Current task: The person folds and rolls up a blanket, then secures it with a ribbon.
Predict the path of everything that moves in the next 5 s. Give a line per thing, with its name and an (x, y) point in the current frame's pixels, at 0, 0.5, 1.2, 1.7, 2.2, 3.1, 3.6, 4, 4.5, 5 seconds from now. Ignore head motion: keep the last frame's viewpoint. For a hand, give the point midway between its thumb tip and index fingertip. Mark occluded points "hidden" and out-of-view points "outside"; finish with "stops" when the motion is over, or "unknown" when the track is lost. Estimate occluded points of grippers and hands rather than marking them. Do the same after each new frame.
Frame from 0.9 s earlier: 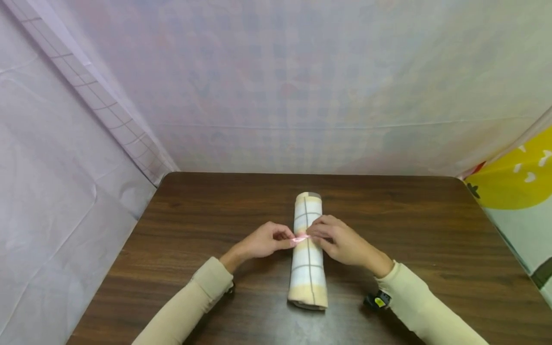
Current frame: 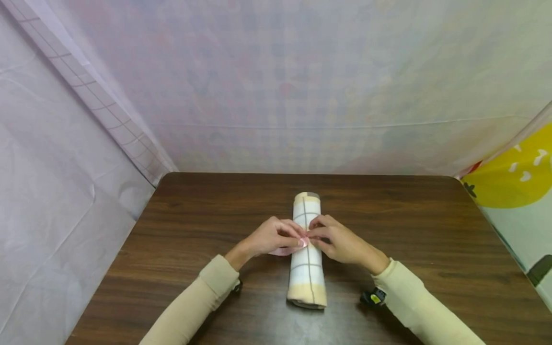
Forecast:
pink satin ribbon: (304, 241) (302, 238) (306, 231) (307, 230) (305, 231) (320, 235) (320, 231) (311, 228) (306, 231) (304, 229)
left hand: (309, 242) (309, 239) (315, 229) (314, 227) (311, 229) stops
right hand: (315, 237) (314, 237) (315, 238) (316, 238) (317, 237) (346, 238) (335, 217) (318, 200) (302, 199) (314, 212)

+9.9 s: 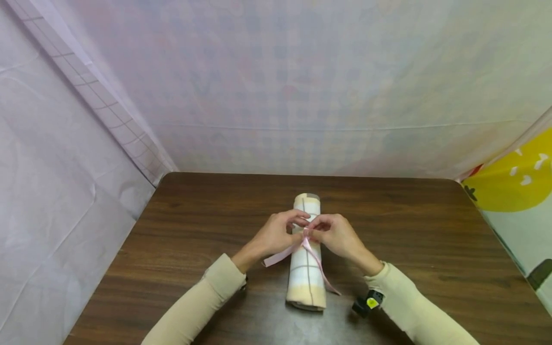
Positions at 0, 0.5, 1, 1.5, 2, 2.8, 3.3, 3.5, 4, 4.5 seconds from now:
right hand: (315, 231) (316, 233) (321, 243) (324, 238) (322, 235) (319, 232) stops

